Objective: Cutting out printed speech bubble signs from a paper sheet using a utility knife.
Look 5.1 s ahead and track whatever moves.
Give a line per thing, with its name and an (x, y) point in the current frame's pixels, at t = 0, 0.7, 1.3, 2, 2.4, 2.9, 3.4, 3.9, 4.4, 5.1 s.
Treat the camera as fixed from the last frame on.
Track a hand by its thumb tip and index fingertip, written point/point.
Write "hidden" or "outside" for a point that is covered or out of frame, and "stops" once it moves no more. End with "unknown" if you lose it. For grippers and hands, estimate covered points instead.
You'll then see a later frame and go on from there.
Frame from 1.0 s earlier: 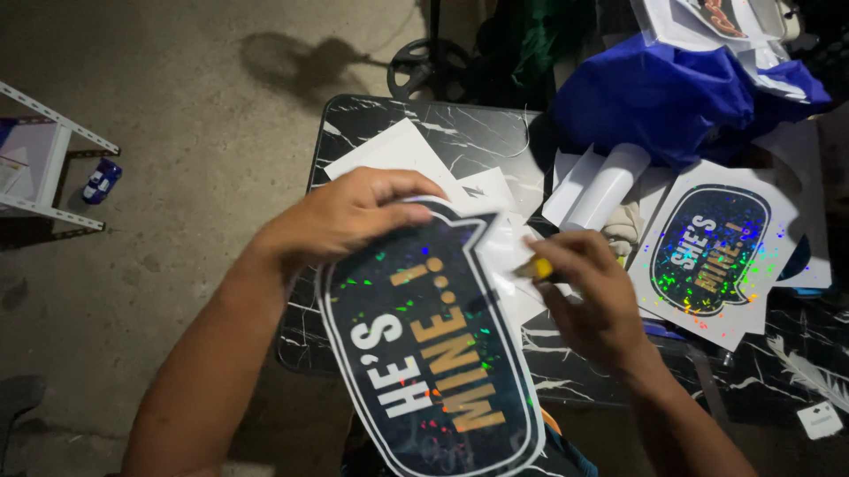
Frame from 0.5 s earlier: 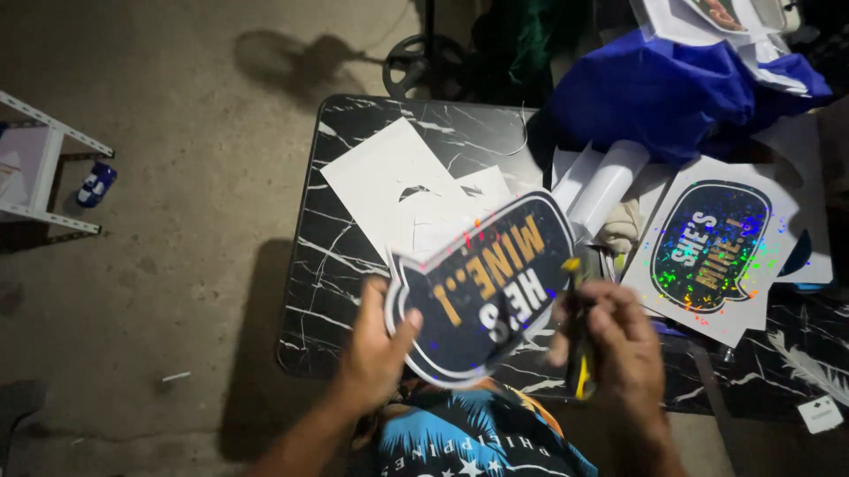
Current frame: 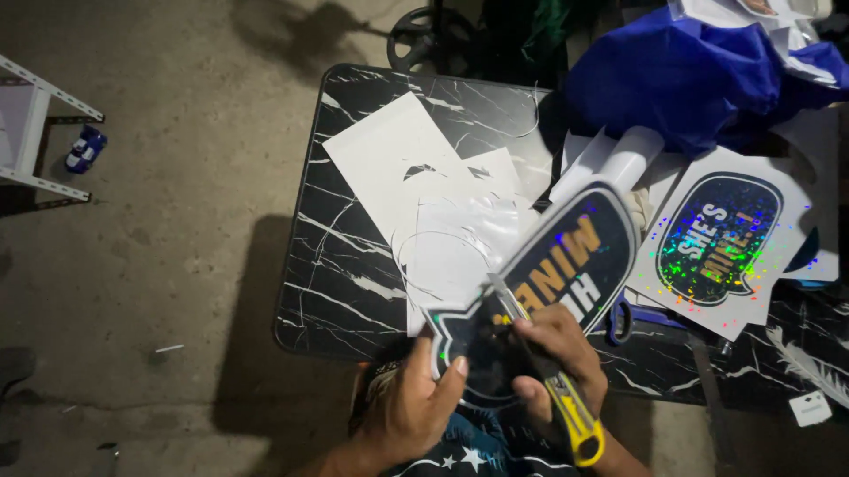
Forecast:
"He's Mine" speech bubble sign: (541, 291) (557, 286) (559, 277) (563, 272) (564, 270) (554, 270) (541, 277) (548, 287) (545, 300) (518, 314)
yellow and black utility knife: (552, 378) (557, 378) (551, 380) (551, 384) (549, 386) (548, 390) (561, 377) (522, 392) (525, 394) (580, 320)
left hand: (460, 362)/(456, 337) (480, 371)/(478, 356) (479, 371)/(477, 354) (479, 373)/(474, 354) (480, 373)/(479, 350) (475, 371)/(474, 345) (474, 366)/(473, 350) (456, 380)/(460, 340) (459, 377)/(451, 371) (451, 358)/(451, 356)
right hand: (524, 387)/(527, 328) (532, 364)/(560, 335) (527, 366)/(559, 337) (527, 372)/(554, 341) (529, 372)/(551, 342) (525, 377)/(547, 345) (538, 367)/(566, 335) (500, 389)/(501, 369) (511, 399)/(499, 375) (566, 319)/(576, 300)

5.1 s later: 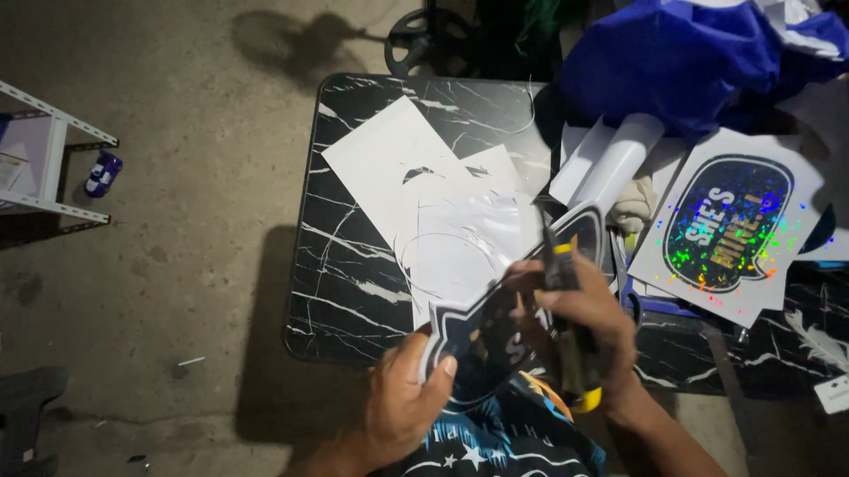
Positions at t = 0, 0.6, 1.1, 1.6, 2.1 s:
"He's Mine" speech bubble sign: (515, 313) (395, 317) (436, 289) (430, 239) (433, 293)
yellow and black utility knife: (572, 315) (573, 293) (521, 269) (533, 244) (528, 249)
left hand: (450, 360)/(451, 358) (357, 228)/(376, 212) (424, 202)/(438, 194) (431, 188)/(443, 180) (441, 193)/(456, 185)
right hand: (558, 316)/(567, 296) (557, 268)/(561, 243) (510, 272)/(509, 270) (533, 241)/(525, 240) (524, 242)/(521, 234)

